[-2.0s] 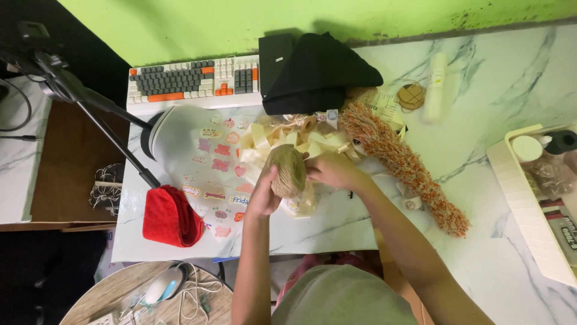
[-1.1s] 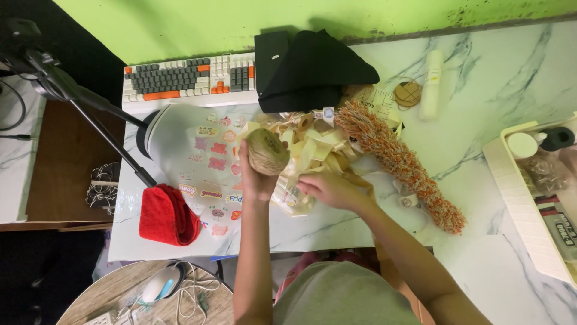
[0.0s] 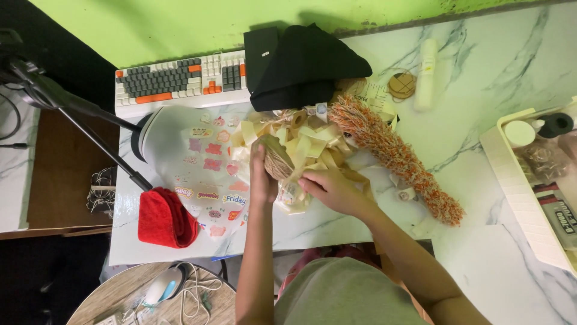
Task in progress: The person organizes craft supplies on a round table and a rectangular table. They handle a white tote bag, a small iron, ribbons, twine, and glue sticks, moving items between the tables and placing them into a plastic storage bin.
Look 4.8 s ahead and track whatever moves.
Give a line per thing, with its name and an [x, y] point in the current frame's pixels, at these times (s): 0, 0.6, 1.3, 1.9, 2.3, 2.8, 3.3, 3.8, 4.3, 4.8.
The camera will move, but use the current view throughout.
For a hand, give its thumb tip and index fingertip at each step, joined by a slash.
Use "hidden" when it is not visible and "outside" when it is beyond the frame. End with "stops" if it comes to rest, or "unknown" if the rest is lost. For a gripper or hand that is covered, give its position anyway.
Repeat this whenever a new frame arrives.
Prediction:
ball of jute twine: [276, 158] [293, 154] [358, 148] [515, 173] outside outside outside outside outside outside
left hand: [259, 145]/[266, 136] [272, 143]/[292, 135] [328, 131]/[348, 128] [472, 141]/[501, 152] outside outside outside outside [483, 164]/[492, 155] [417, 154]/[420, 143]
right hand: [301, 183]/[305, 186] [319, 171]/[320, 159] [374, 171]/[379, 165] [495, 191]/[542, 182] outside outside outside outside [489, 177]/[505, 156] [423, 157]/[427, 142]

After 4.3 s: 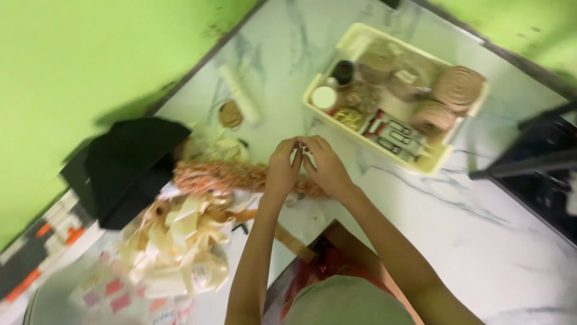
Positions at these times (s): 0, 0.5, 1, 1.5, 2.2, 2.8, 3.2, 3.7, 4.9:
bag of gold metal clips: [348, 117] [348, 117] [348, 117] [365, 132] [362, 133] [383, 109] [374, 94] [356, 91] [363, 123]
bag of silver metal clips: [359, 97] [359, 97] [359, 97] [373, 100] [374, 103] [375, 107] [376, 110] [377, 114] [374, 130]
left hand: [299, 149]/[299, 140] [247, 179]/[243, 170] [360, 119]/[362, 117] [359, 121]/[360, 121] [352, 134]/[359, 126] [369, 116]/[379, 99] [361, 102]/[373, 82] [350, 102]/[354, 81] [358, 139]/[362, 120]
right hand: [306, 157]/[300, 138] [249, 180]/[241, 168] [379, 102]/[385, 90] [377, 109]/[387, 92] [373, 118]/[386, 99] [370, 123]/[386, 100] [366, 125]/[387, 96] [373, 132]/[387, 123] [362, 139]/[372, 119]

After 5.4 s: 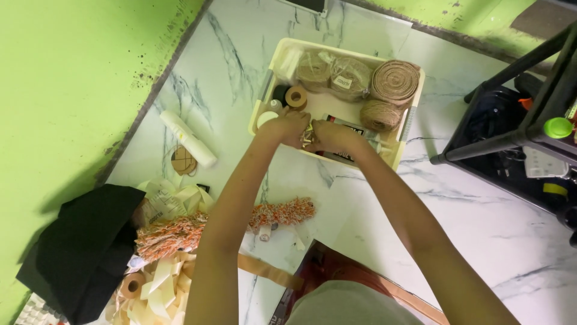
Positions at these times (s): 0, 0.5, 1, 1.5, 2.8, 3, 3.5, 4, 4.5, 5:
bag of gold metal clips: [307, 135] [295, 136] [295, 136] [295, 136] [296, 141] [288, 139] [281, 145] stops
small wooden spool: [297, 97] [292, 100] [292, 103] [294, 105] [280, 120] [280, 120] hidden hidden hidden hidden
wooden spool of cream cord: [133, 285] [133, 285] [133, 285] [133, 285] [133, 285] [133, 285] [135, 284] [137, 283] [135, 317] outside
left hand: [301, 148]/[307, 116] [273, 95]/[274, 93] [280, 92]/[284, 84] [283, 103]/[285, 84] [278, 150]/[275, 142] [269, 158]/[267, 150] [195, 241]/[185, 234] outside outside outside
right hand: [307, 151]/[316, 130] [296, 104]/[300, 95] [295, 102]/[297, 104] [296, 104]/[295, 102] [298, 145]/[306, 124] [296, 154]/[296, 120] [203, 257]/[185, 231] [124, 306]/[126, 288] outside outside

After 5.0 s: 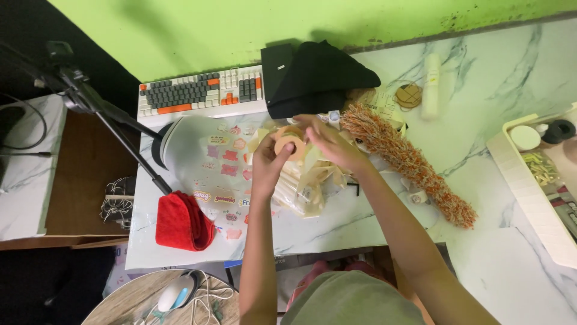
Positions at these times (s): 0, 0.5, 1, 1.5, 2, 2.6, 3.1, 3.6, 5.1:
black thread spool: [559, 131] [559, 131] [559, 131] [559, 131] [559, 131] [559, 131] [559, 131] [559, 131] [567, 148]
wooden spool of cream cord: [289, 146] [262, 146] [290, 169] [292, 175] [288, 169] [288, 168] [293, 160] [372, 151] outside
left hand: [292, 143]/[289, 133] [255, 146]/[263, 136] [276, 166]/[286, 152] [288, 172]/[288, 153] [278, 163]/[289, 155] [272, 158]/[286, 150] [292, 156]/[289, 149] [357, 146]/[361, 141] [571, 152]/outside
right hand: [306, 129]/[297, 121] [287, 173]/[287, 187] [298, 180]/[295, 180] [301, 162]/[308, 164] [297, 168]/[298, 170] [295, 181]/[296, 183] [301, 172]/[308, 174] [370, 165]/[385, 154] outside

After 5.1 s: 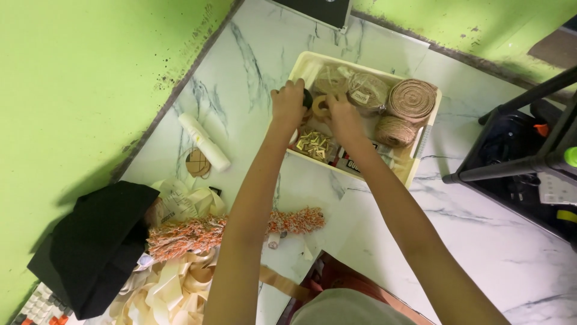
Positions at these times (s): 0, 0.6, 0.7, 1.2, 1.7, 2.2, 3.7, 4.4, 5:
black thread spool: [306, 98] [296, 89] [297, 91] [299, 114] [283, 137] [267, 135] stops
wooden spool of cream cord: [322, 107] [308, 101] [307, 102] [294, 102] stops
orange fuzzy yarn bundle: [230, 228] [230, 228] [230, 228] [230, 228] [230, 228] [230, 228] [230, 228] [224, 217] outside
tangled cream satin ribbon: [176, 291] [176, 291] [176, 291] [176, 291] [176, 291] [176, 291] [125, 317] outside outside
left hand: [302, 108]/[299, 89] [296, 102]/[292, 76] [298, 103]/[293, 77] [301, 129]/[300, 100] [284, 152]/[280, 123] [252, 188]/[248, 169] outside outside outside
right hand: [324, 119]/[328, 98] [313, 113]/[314, 96] [310, 112]/[314, 94] [313, 121]/[312, 105] [290, 150]/[290, 128] [258, 195]/[249, 181] [170, 280]/[147, 282] [236, 213]/[221, 197] outside

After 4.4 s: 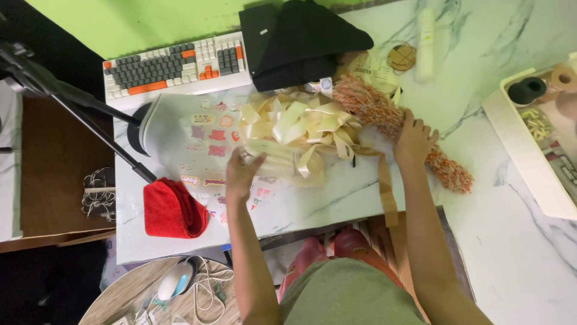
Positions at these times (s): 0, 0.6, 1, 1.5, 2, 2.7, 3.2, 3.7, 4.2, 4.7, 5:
clear bag of glue sticks: [275, 161] [222, 148] [218, 155] [223, 152] [244, 155] [281, 176] [356, 120] [463, 121] outside outside outside
orange fuzzy yarn bundle: [401, 129] [290, 142] [278, 145] [273, 140] [287, 127] [317, 152] [404, 129] stops
left hand: [264, 155]/[256, 146] [205, 161]/[200, 150] [202, 167]/[197, 155] [193, 154]/[214, 134] [215, 163]/[246, 139] [288, 156]/[287, 142] [357, 149]/[338, 97] [463, 147]/[451, 90] outside outside outside
right hand: [404, 135]/[410, 112] [300, 158]/[294, 143] [289, 155]/[289, 145] [269, 178]/[275, 152] [295, 146]/[298, 121] [327, 154]/[326, 132] [389, 117]/[402, 94] [475, 130]/[505, 109] outside outside outside

